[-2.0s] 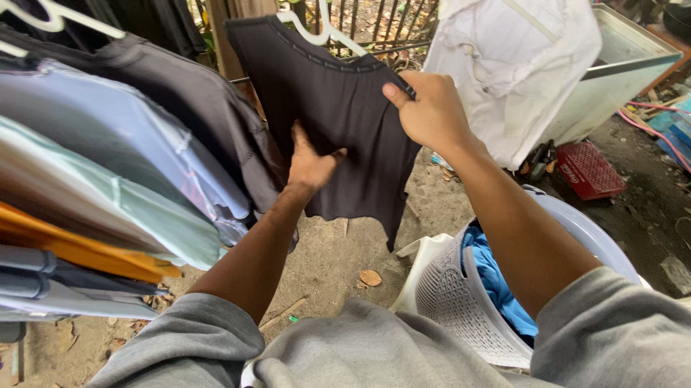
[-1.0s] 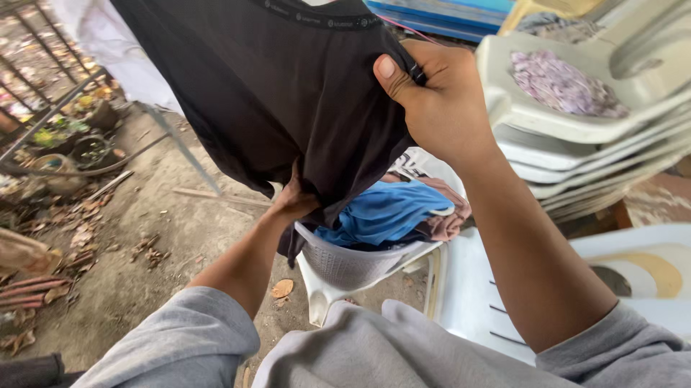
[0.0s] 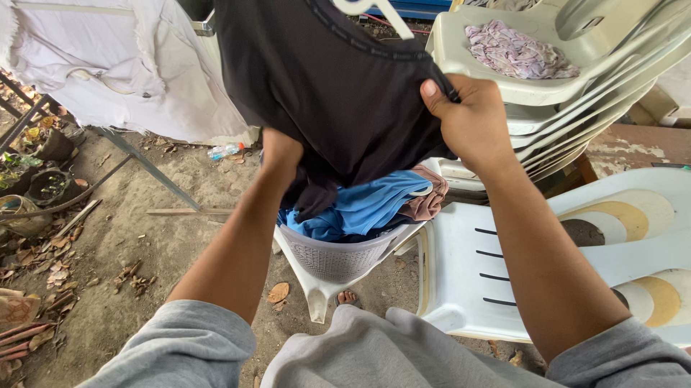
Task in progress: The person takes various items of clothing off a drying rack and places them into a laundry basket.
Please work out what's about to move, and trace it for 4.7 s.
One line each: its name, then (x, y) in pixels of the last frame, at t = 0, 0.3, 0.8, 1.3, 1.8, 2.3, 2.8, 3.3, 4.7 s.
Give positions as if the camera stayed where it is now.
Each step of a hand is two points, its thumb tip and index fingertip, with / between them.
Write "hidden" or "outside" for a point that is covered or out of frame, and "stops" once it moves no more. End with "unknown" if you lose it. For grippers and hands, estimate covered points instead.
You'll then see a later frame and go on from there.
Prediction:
black sleeveless shirt on white hanger: (329, 102) (347, 167) (355, 211) (348, 212) (302, 256) stops
left hand: (287, 123)/(286, 113) (324, 202)/(293, 163) (329, 231)/(312, 220) (334, 241)/(309, 223) (177, 271)/(130, 269) outside outside outside (32, 350)/outside
right hand: (423, 85)/(432, 112) (409, 146)/(414, 158) (400, 197)/(407, 201) (376, 208)/(391, 182) (178, 259)/(168, 195) outside outside outside outside/(11, 224)

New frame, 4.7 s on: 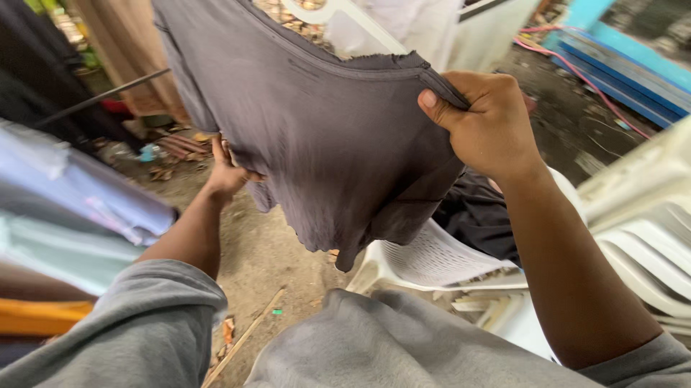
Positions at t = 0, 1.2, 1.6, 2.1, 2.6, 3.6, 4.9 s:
dark gray shirt on white hanger: (324, 140) (547, 132) (572, 174) (541, 209) (508, 218) (637, 286) (637, 286)
lavender-pink printed shirt on white hanger: (76, 189) (76, 189) (76, 189) (76, 189) (76, 189) (76, 189) outside
left hand: (262, 178)/(211, 134) (416, 90)/(436, 89) (456, 136)/(474, 142) (484, 198)/(499, 158) (478, 258)/(463, 221) (384, 196)/(347, 167) outside
right hand: (421, 96)/(423, 98) (656, 138)/(645, 141) outside (593, 234)/(592, 245) (540, 254)/(543, 266) (377, 174)/(398, 145) outside

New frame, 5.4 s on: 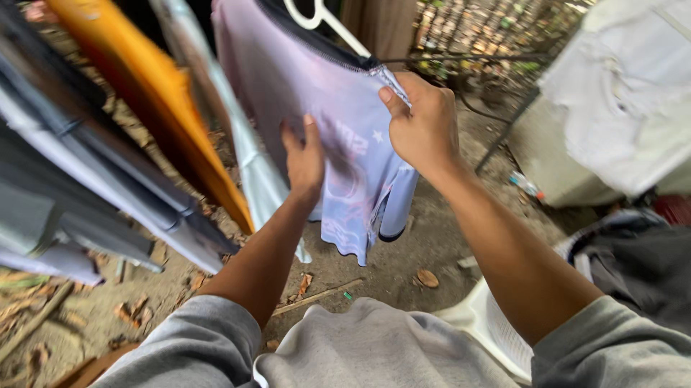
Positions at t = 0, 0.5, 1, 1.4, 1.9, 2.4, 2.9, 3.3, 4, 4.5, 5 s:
lavender-pink printed shirt on white hanger: (329, 135) (502, 221) outside outside outside outside outside (589, 293) stops
pale mint-blue shirt on white hanger: (238, 140) (238, 140) (238, 140) (238, 140) (238, 140) (238, 140) (238, 140) (238, 140) (238, 140) (170, 165) (182, 165)
left hand: (312, 122)/(283, 121) (414, 225)/(409, 198) (581, 310)/(570, 319) outside outside outside/(666, 380) outside/(667, 360) (542, 281)/(544, 228) (267, 224)/(228, 188) (201, 164)/(149, 140) (165, 146)/(159, 151)
right hand: (381, 88)/(384, 78) outside outside outside outside outside outside (589, 281)/(641, 252) (268, 168)/(294, 117) (138, 96)/(137, 64) (119, 89)/(115, 81)

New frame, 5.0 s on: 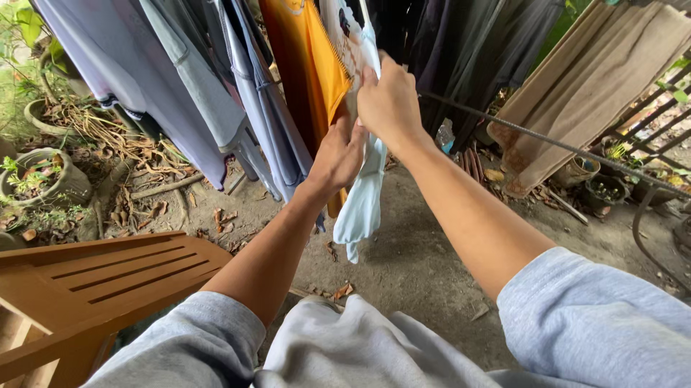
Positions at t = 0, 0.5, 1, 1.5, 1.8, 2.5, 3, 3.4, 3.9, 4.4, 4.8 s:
pale mint-blue shirt on white hanger: (365, 145) (375, 124) (390, 147) (436, 237) (460, 303) outside outside outside outside outside outside
left hand: (361, 120)/(352, 117) (373, 95)/(366, 81) (360, 111)/(344, 90) (403, 217)/(411, 201) (386, 311)/(404, 300) outside outside outside outside outside outside
right hand: (368, 66)/(368, 57) (399, 65)/(399, 64) (447, 150)/(456, 136) (529, 316)/(542, 295) outside unknown

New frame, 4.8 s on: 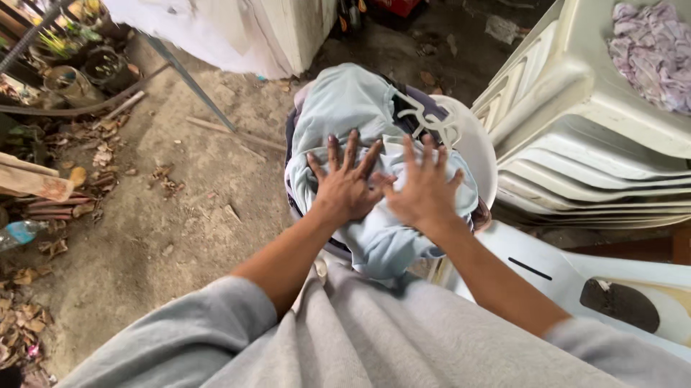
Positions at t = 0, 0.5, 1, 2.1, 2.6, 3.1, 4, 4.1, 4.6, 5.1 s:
pale mint-blue shirt on white hanger: (373, 172) (374, 166) (395, 253) stops
orange tank top on white hanger: outside outside outside outside outside outside outside outside outside (63, 282)
left hand: (393, 181)/(378, 139) (390, 194)/(380, 164) (313, 171)/(287, 138) outside outside outside outside outside outside (161, 260)/(182, 237)
right hand: (380, 179)/(409, 139) (378, 196)/(394, 169) (310, 183)/(325, 139) outside unknown

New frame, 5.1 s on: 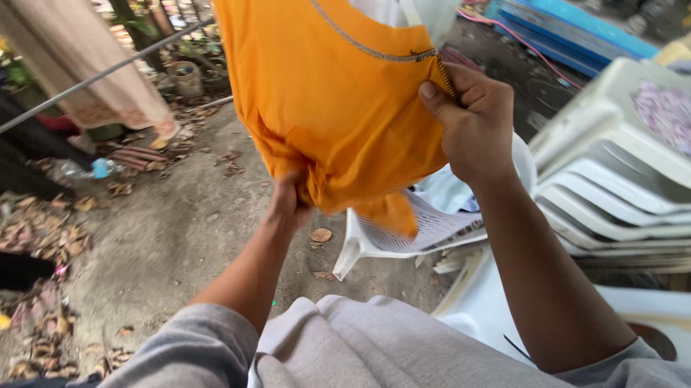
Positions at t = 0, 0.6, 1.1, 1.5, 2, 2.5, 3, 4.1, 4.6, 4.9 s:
orange tank top on white hanger: (335, 113) (494, 147) (486, 173) (447, 151) (337, 123) stops
left hand: (304, 166)/(316, 159) (422, 142)/(400, 125) (491, 218)/(485, 182) (449, 196)/(445, 162) (240, 190)/(191, 179) (77, 332)/outside outside outside outside (149, 295)/(152, 278)
right hand: (423, 85)/(417, 67) (558, 160)/(555, 161) (540, 215)/(543, 221) (455, 168)/(478, 150) (275, 173)/(283, 120) (124, 281)/(96, 223) outside unknown

